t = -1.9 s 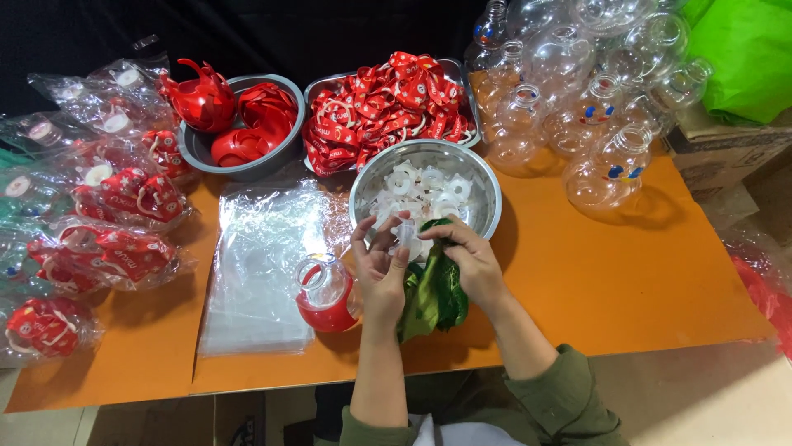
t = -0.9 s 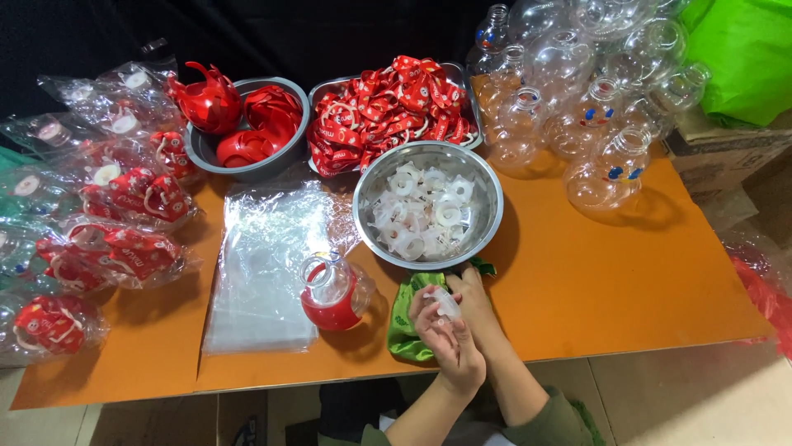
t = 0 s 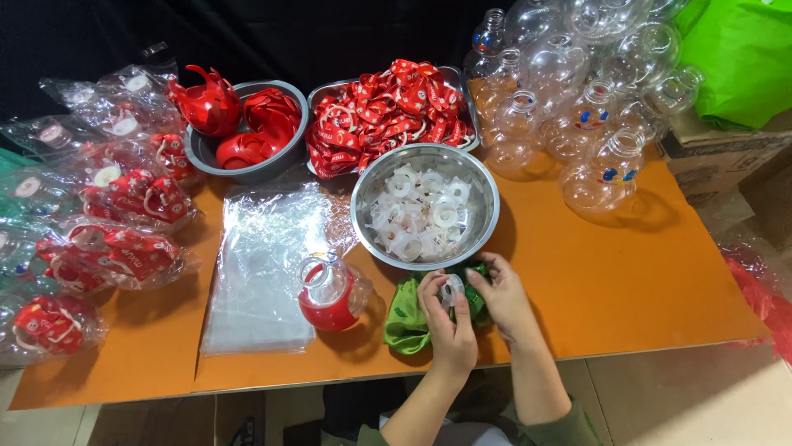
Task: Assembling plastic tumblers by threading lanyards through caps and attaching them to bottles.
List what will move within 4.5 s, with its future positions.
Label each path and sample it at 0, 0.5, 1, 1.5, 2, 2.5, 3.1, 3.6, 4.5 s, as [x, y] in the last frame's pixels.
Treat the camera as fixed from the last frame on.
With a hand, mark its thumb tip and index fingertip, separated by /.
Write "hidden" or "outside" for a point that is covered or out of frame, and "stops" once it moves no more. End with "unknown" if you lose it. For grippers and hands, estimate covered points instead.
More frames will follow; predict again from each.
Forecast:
green satin pouch: [415, 312] [430, 307] [444, 310] stops
translucent white cap: [450, 291] [451, 289] [443, 294] [406, 297] [409, 274] [430, 275] [445, 282] [449, 276] [429, 273]
left hand: [456, 296]/[449, 279] [456, 292]/[449, 276] [445, 304]/[441, 283] [399, 311]/[395, 288] [388, 279]/[395, 255] [405, 267]/[429, 262] [429, 286]/[439, 286] [458, 295]/[455, 278] [427, 286]/[425, 266]
right hand: [466, 273]/[471, 256] [494, 267]/[493, 254] [477, 305]/[462, 297] [472, 288]/[461, 279] [468, 276]/[468, 252] [462, 285]/[456, 271] [458, 292]/[448, 288] [461, 283]/[457, 277] [442, 285]/[433, 268]

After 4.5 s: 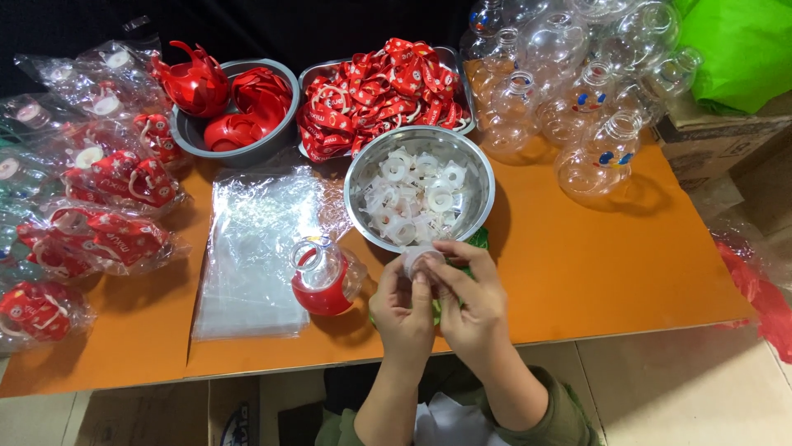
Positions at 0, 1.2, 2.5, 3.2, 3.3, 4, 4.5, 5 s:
left hand: [421, 275]/[418, 254] [422, 284]/[416, 264] [419, 279]/[419, 261] [419, 274]/[416, 262] [421, 276]/[417, 262] [425, 279]/[422, 267] [415, 276]/[417, 263] [420, 284]/[420, 272]
right hand: [436, 274]/[427, 257] [430, 273]/[432, 248] [435, 274]/[435, 263] [429, 273]/[424, 264] [432, 275]/[426, 266] [429, 280]/[430, 266] [423, 274]/[423, 269] [424, 270]/[425, 279]

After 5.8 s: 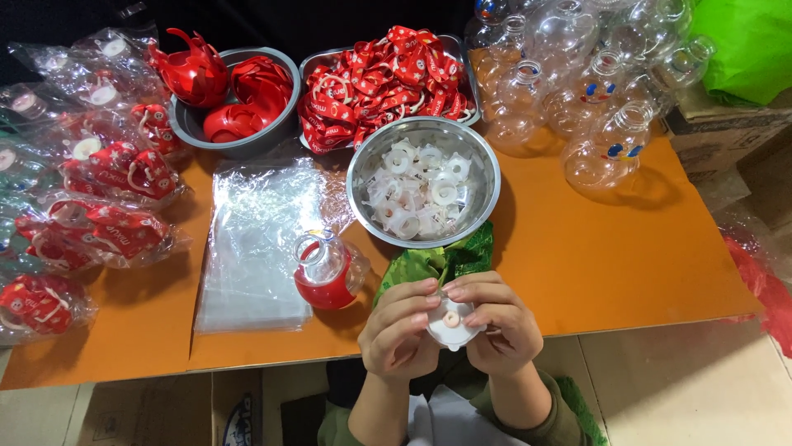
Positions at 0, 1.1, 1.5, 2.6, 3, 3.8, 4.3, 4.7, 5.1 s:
translucent white cap: [452, 322] [433, 264] [435, 261] [425, 255] [424, 256] [434, 280] [448, 313] [408, 284] [386, 296]
small pale pink plug: [452, 320] hidden hidden hidden hidden [444, 269] [449, 311] [408, 284] [388, 298]
left hand: [444, 325]/[424, 316] [429, 275]/[416, 249] [432, 273]/[420, 244] [427, 267]/[413, 238] [425, 268]/[422, 252] [425, 284]/[403, 266] [436, 312]/[421, 315] [424, 306]/[370, 276] [396, 317]/[329, 293]
right hand: [460, 329]/[465, 320] [440, 281]/[447, 240] [441, 276]/[447, 240] [436, 267]/[435, 239] [432, 266]/[432, 240] [447, 279]/[443, 269] [470, 320]/[469, 316] [434, 301]/[436, 273] [381, 316]/[400, 258]

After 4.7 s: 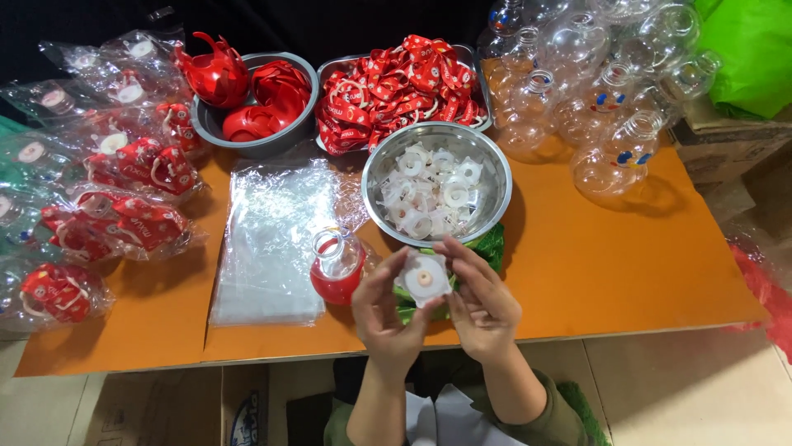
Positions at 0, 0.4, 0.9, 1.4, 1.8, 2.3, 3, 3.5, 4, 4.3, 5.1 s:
translucent white cap: [424, 278] [403, 289] [359, 318] [368, 324] [376, 328] [386, 326] [403, 333] [408, 332] [412, 326] [417, 296] [421, 300]
small pale pink plug: [424, 278] [405, 290] [360, 319] [370, 324] [376, 328] [387, 325] [405, 332] [407, 330] [414, 324] [417, 294] hidden
left hand: [439, 301]/[388, 269] [412, 310]/[351, 283] [377, 336]/[313, 308] [351, 336]/[340, 315] [360, 332]/[356, 317] [367, 316]/[361, 314] [339, 331]/[351, 347] [389, 323]/[389, 315] [393, 322]/[384, 324] [390, 290]/[389, 291] [321, 319]/[346, 333]
right hand: [449, 295]/[451, 267] [397, 309]/[417, 252] [360, 341]/[373, 275] [379, 350]/[394, 282] [381, 349]/[399, 295] [389, 340]/[396, 298] [417, 355]/[433, 285] [423, 353]/[444, 272] [422, 345]/[446, 264] [418, 308]/[424, 274] [425, 319]/[466, 250]

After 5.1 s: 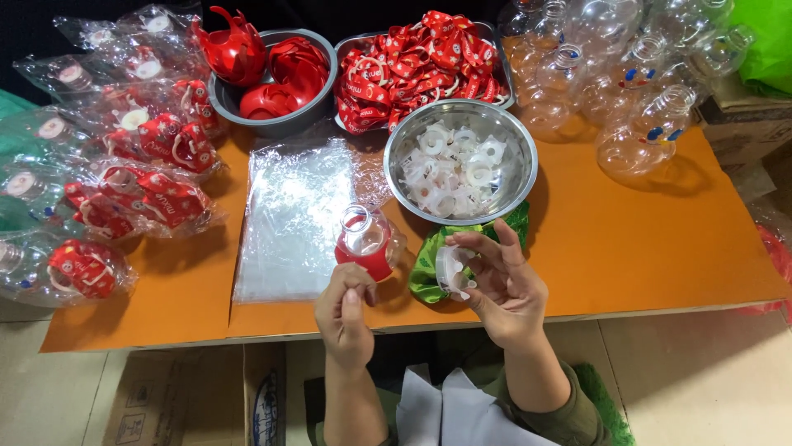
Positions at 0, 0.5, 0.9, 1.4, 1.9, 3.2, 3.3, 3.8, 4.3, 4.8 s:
translucent white cap: [453, 271] [406, 235] [348, 221] [346, 220] [347, 221] [358, 211] [357, 210] [356, 201] [340, 195] [340, 195]
clear snowman bottle with red cape: [368, 243] [368, 243] [370, 249] [369, 251] [367, 250] [363, 241] [361, 240] [359, 230] [351, 223] [351, 222]
small pale pink plug: hidden hidden hidden hidden [345, 218] [358, 208] [357, 207] [356, 200] [339, 194] [339, 194]
left hand: [352, 290]/[375, 305] [314, 270]/[317, 265] [390, 226]/[350, 201] [386, 230]/[351, 203] [390, 229]/[352, 202] [363, 241]/[340, 198] [357, 235]/[344, 198] [327, 203]/[341, 184] [286, 186]/[305, 194] [415, 153]/[421, 166]
right hand: [456, 291]/[500, 221] [410, 250]/[417, 205] [360, 232]/[344, 193] [348, 237]/[345, 202] [358, 239]/[338, 177] [382, 254]/[385, 198] [381, 254]/[384, 200] [363, 277]/[374, 232] [361, 294]/[366, 254] [433, 185]/[427, 176]

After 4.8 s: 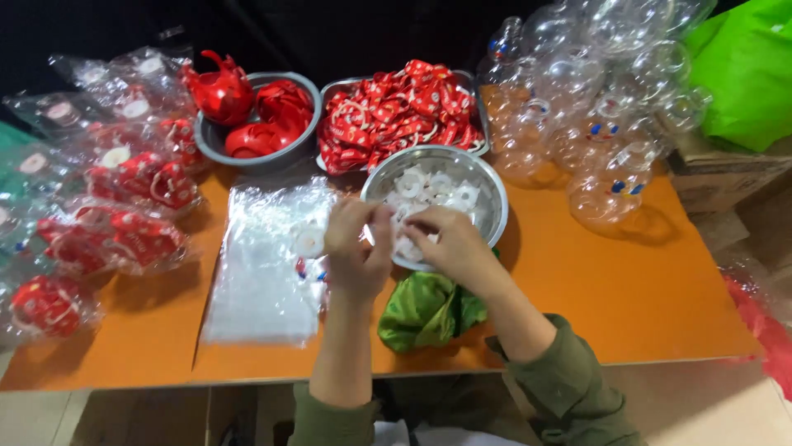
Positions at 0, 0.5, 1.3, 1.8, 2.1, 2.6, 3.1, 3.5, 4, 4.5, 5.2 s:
red printed lanyard: hidden hidden [402, 140] [399, 125] [393, 138] [388, 148] [414, 150] [403, 182] [384, 265] [379, 280] [350, 267]
left hand: [384, 206]/[390, 217] [423, 164]/[407, 160] [403, 170]/[395, 153] [419, 151]/[399, 140] [389, 150]/[391, 152] [382, 166]/[394, 159] [442, 199]/[444, 174] [414, 246]/[420, 235] [369, 282]/[367, 249] [335, 274]/[356, 266] [231, 266]/[245, 251]
right hand: [408, 230]/[402, 221] [424, 160]/[407, 152] [412, 150]/[405, 135] [405, 129]/[411, 96] [407, 128]/[398, 117] [421, 180]/[392, 127] [390, 106]/[404, 128] [402, 142]/[394, 137] [391, 262]/[381, 235] [423, 291]/[411, 265] [463, 262]/[435, 238]

